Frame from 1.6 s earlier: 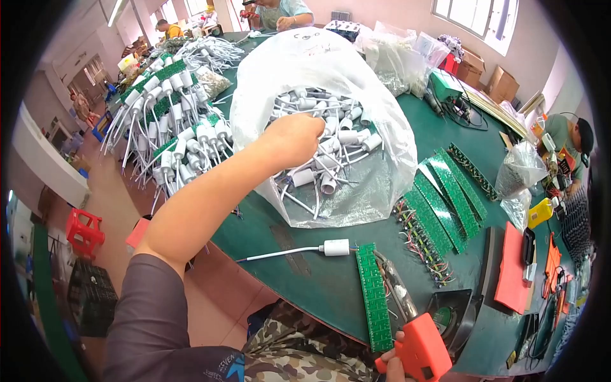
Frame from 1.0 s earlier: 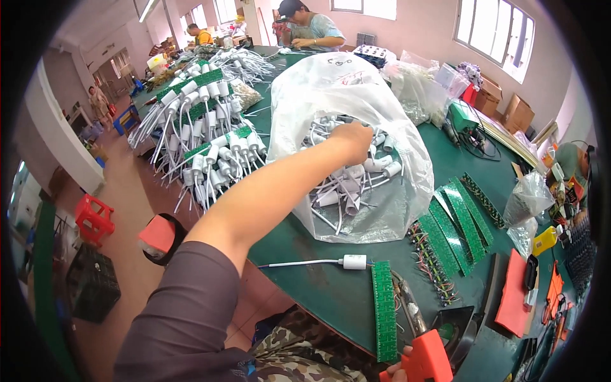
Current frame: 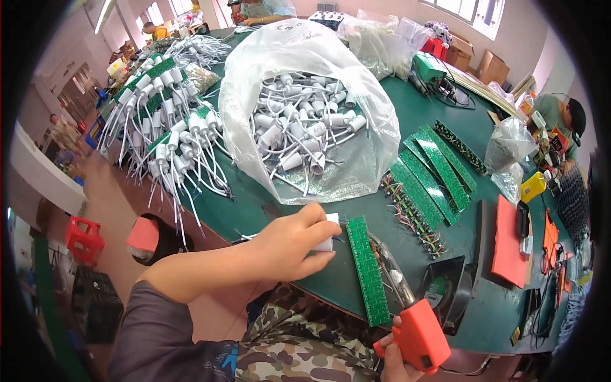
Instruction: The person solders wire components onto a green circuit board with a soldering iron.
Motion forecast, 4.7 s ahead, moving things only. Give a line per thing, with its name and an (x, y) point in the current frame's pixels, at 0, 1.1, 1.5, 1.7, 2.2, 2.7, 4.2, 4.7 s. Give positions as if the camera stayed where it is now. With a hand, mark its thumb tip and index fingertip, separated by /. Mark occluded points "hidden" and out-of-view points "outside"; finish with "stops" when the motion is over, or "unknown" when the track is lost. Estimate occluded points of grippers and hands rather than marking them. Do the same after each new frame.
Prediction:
orange soldering gun: (418, 329) (406, 311) (403, 311) (404, 311) (409, 315) (409, 318) (406, 309) (405, 306)
white lamp socket with wire: (322, 244) (321, 231) (320, 227) (320, 230) (322, 252) (322, 246) (321, 242) (322, 241)
left hand: (324, 257)/(337, 233) (319, 237)/(329, 227) (324, 239)/(327, 234) (325, 241)/(329, 236) (327, 267)/(333, 252) (320, 260)/(332, 248) stops
right hand: (382, 345)/(392, 320) (379, 332)/(396, 307) (375, 333)/(391, 308) (376, 334)/(390, 309) (382, 336)/(399, 310) (382, 337)/(397, 311) (378, 334)/(386, 309) (381, 331)/(388, 308)

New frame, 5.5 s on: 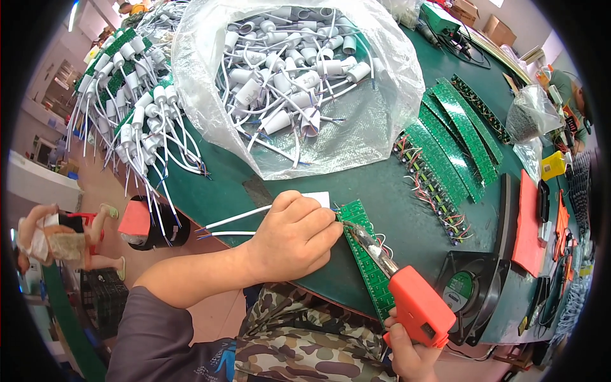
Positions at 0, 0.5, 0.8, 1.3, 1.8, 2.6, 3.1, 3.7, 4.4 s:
orange soldering gun: (416, 299) (415, 299) (421, 303) (417, 303) (418, 303) (413, 301) (421, 309) (424, 315) (434, 325)
left hand: (322, 241)/(336, 229) (323, 241)/(335, 229) (320, 242)/(336, 229) (323, 241)/(336, 229) (325, 243)/(339, 230) (326, 242)/(337, 230) (327, 242)/(338, 230) (321, 241)/(338, 226) (322, 216)/(329, 208)
right hand: (388, 328)/(401, 303) (390, 326)/(404, 301) (393, 331)/(407, 304) (386, 333)/(404, 305) (385, 332)/(401, 303) (387, 331)/(400, 306) (388, 333)/(402, 309) (392, 338)/(408, 314) (397, 346)/(415, 320)

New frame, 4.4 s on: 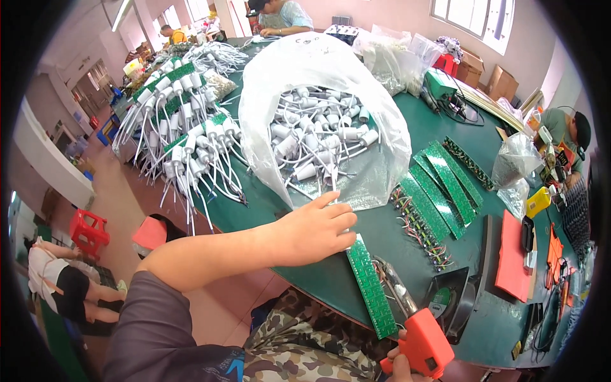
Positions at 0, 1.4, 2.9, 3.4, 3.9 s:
orange soldering gun: (424, 337) (422, 336) (422, 357) stops
white lamp socket with wire: hidden (333, 137) (318, 210) (296, 221) (298, 220)
left hand: (336, 242)/(341, 236) (312, 151)/(313, 136) (315, 208)/(328, 174) (271, 223)/(278, 205) (286, 224)/(302, 214)
right hand: (391, 356)/(407, 333) (388, 356)/(402, 335) (388, 371)/(399, 349) stops

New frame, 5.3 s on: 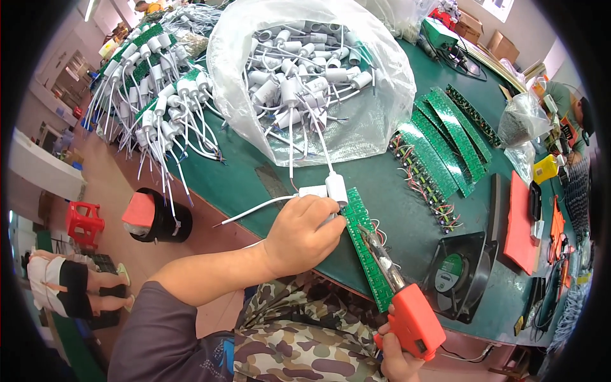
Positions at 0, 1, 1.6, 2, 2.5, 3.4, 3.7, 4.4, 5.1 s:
orange soldering gun: (413, 315) (408, 304) (408, 298) (409, 302) (410, 303) (413, 306) (412, 305) (412, 306) (408, 297)
right hand: (380, 335)/(388, 311) (381, 322)/(391, 300) stops

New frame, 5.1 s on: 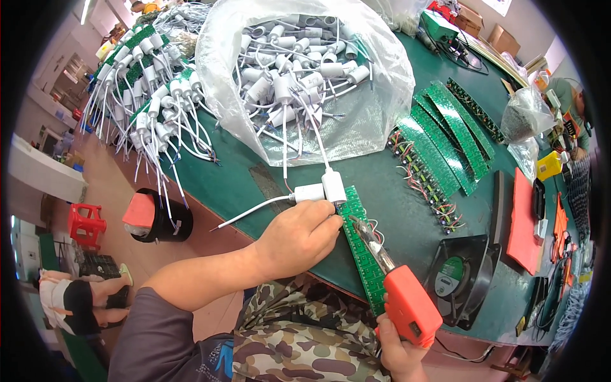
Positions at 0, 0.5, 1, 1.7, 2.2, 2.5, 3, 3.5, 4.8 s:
orange soldering gun: (409, 299) (404, 296) (402, 296) (411, 304) (405, 304) (401, 296) (425, 313) (423, 311) (423, 331)
white lamp socket with wire: (283, 90) (283, 90) (283, 90) (283, 90) (283, 90) (283, 90) (283, 90) (283, 89) (320, 237)
left hand: (330, 234)/(337, 221) (330, 232)/(336, 224) (327, 232)/(336, 223) (327, 232)/(336, 222) (326, 232)/(335, 222) (327, 231)/(335, 219) (326, 236)/(342, 222) (298, 208)/(306, 204) (320, 253)/(332, 230)
right hand: (384, 322)/(396, 299) (383, 319)/(393, 301) (381, 319)/(388, 304) (384, 327)/(397, 305) (381, 328)/(392, 305) (371, 322)/(390, 303) (388, 333)/(401, 313) (390, 332)/(399, 318) (387, 345)/(401, 323)

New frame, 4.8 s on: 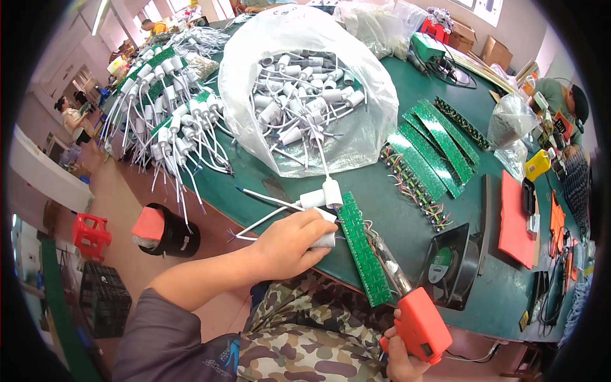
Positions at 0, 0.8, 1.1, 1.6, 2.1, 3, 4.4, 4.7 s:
orange soldering gun: (421, 320) (420, 317) (418, 314) (411, 307) (406, 301) (401, 297) stops
right hand: (388, 336)/(399, 313) (386, 336)/(396, 309) (385, 334)/(394, 307) (387, 327)/(395, 307) (386, 323)/(396, 304) (382, 319)/(390, 304) (382, 324)/(390, 306) (374, 330)/(397, 302)

